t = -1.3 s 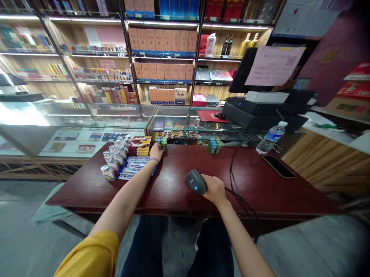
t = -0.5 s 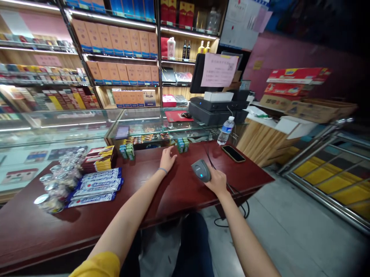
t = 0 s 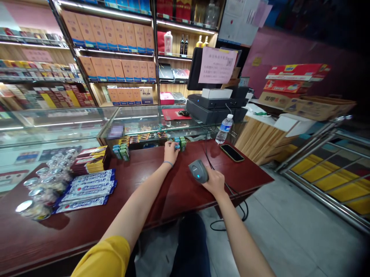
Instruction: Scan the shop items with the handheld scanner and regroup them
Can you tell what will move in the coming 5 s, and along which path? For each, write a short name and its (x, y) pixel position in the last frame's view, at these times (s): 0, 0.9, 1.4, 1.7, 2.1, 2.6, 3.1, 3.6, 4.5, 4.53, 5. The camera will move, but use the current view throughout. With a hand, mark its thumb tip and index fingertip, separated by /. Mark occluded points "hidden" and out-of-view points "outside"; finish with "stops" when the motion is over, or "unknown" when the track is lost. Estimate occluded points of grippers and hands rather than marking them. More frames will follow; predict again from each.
gray handheld barcode scanner: (199, 172) (150, 195) (150, 196) (151, 194) (151, 193) (152, 192) (152, 192) (151, 193) (175, 174) (179, 173) (200, 168)
small blue gum pack: (176, 146) (127, 168) (128, 167) (122, 161) (114, 156) (118, 156) stops
left hand: (178, 150)/(178, 144) (124, 163)/(128, 157) (124, 163)/(127, 157) (120, 158)/(121, 150) (113, 158)/(114, 152) (115, 157)/(116, 153) (114, 156)/(114, 149) (110, 154)/(114, 148) (136, 151)/(135, 145) (139, 151)/(138, 145) (174, 154)/(174, 145)
right hand: (202, 176)/(203, 168) (157, 195)/(154, 184) (156, 196)/(154, 186) (157, 195)/(155, 185) (157, 194)/(155, 184) (158, 193)/(156, 184) (158, 192)/(156, 183) (157, 193)/(156, 184) (180, 179)/(180, 170) (182, 178)/(182, 169) (203, 173)/(204, 165)

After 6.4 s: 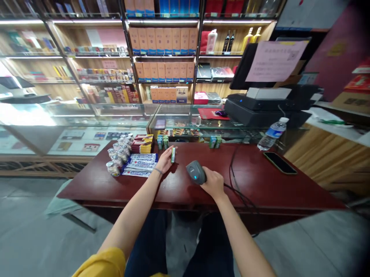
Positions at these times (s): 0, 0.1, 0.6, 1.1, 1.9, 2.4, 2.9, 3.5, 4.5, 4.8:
gray handheld barcode scanner: (196, 172) (191, 176) (191, 181) (191, 180) (191, 178) (191, 179) (193, 178) (227, 168) (237, 168) (233, 168)
small green gum pack: (173, 155) (171, 154) (171, 154) (172, 153) (166, 148) stops
left hand: (173, 149)/(175, 146) (171, 149)/(173, 146) (169, 150)/(171, 146) (171, 148)/(169, 143) (166, 148)/(165, 142) (165, 150)/(163, 144) (166, 150)/(163, 143) (191, 147)/(189, 140) (213, 146)/(214, 141) (209, 146)/(208, 142)
right hand: (201, 177)/(202, 169) (197, 179)/(197, 171) (196, 183)/(194, 175) (196, 182)/(195, 173) (197, 181)/(196, 172) (197, 181)/(196, 172) (198, 181)/(197, 172) (231, 173)/(233, 165) (240, 173)/(243, 167) (238, 174)/(239, 167)

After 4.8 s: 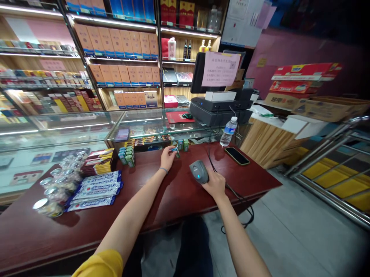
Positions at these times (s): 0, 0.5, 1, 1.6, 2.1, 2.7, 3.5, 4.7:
gray handheld barcode scanner: (199, 172) (164, 186) (160, 196) (160, 194) (160, 194) (160, 193) (160, 193) (204, 168)
small blue gum pack: (176, 152) (142, 168) (140, 168) (136, 163) (121, 161) stops
left hand: (176, 152)/(175, 148) (140, 164)/(141, 159) (137, 164)/(139, 161) (131, 160)/(132, 154) (120, 161)/(117, 156) (122, 163)/(121, 159) (120, 164)/(120, 155) (185, 151)/(185, 140)
right hand: (203, 176)/(204, 170) (169, 191)/(169, 181) (165, 198)/(164, 189) (165, 196)/(164, 186) (166, 195)/(164, 185) (166, 195)/(164, 185) (166, 194)/(165, 184) (209, 173)/(209, 166)

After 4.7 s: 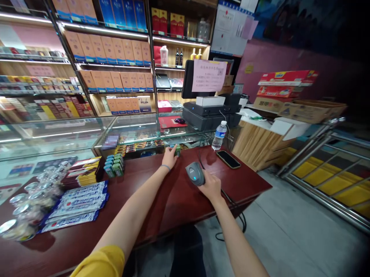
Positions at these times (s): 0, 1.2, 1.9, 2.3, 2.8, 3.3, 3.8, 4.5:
gray handheld barcode scanner: (195, 174) (172, 187) (150, 205) (149, 203) (150, 204) (150, 203) (150, 203) (175, 180)
small green gum pack: (176, 151) (141, 173) (125, 179) (126, 179) (113, 178) (116, 176) stops
left hand: (177, 156)/(177, 145) (140, 168)/(141, 161) (125, 173)/(130, 168) (124, 173)/(127, 166) (113, 175)/(112, 169) (115, 175)/(114, 170) (115, 176)/(114, 170) (139, 169)/(136, 162)
right hand: (200, 179)/(200, 171) (178, 192)/(177, 182) (155, 207)/(154, 197) (155, 206)/(154, 195) (157, 205)/(155, 194) (156, 205)/(155, 194) (157, 204)/(155, 194) (179, 186)/(179, 177)

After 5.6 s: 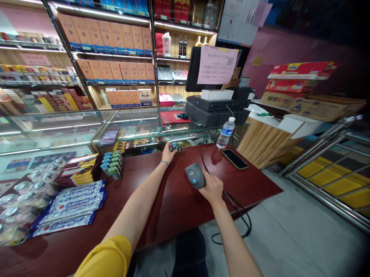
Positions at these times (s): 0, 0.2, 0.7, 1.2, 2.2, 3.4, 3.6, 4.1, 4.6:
gray handheld barcode scanner: (195, 175) (195, 176) (188, 178) (143, 208) (140, 212) (141, 212) (141, 212) (164, 189) (195, 179)
small blue gum pack: (174, 146) (173, 146) (147, 166) (117, 182) (90, 176) (104, 177) stops
left hand: (177, 151)/(172, 142) (175, 150)/(173, 146) (145, 166)/(149, 159) (114, 181)/(121, 173) (85, 178)/(90, 166) (105, 179)/(103, 171) (103, 180)/(101, 171) (120, 174)/(118, 167) (169, 163)/(168, 157)
right hand: (200, 180)/(201, 172) (199, 180)/(200, 172) (192, 184)/(193, 174) (149, 212)/(148, 197) (148, 215)/(145, 201) (148, 213)/(145, 201) (148, 213)/(146, 201) (168, 195)/(168, 184) (199, 184)/(200, 175)

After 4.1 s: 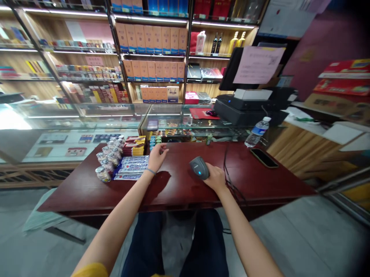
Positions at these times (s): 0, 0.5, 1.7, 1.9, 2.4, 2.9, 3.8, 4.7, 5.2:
gray handheld barcode scanner: (199, 168) (226, 165) (212, 163) (198, 166) (180, 178) stops
small green gum pack: (208, 140) (208, 140) (190, 149) (177, 155) (160, 153) stops
left hand: (168, 150)/(167, 145) (203, 150)/(202, 145) (193, 150)/(192, 146) (178, 157)/(178, 152) (157, 154)/(160, 150) unknown
right hand: (203, 172)/(203, 164) (230, 170)/(230, 163) (215, 168)/(216, 161) (201, 170)/(202, 163) (185, 180)/(184, 172) (184, 183)/(183, 175) (186, 181)/(184, 171) stops

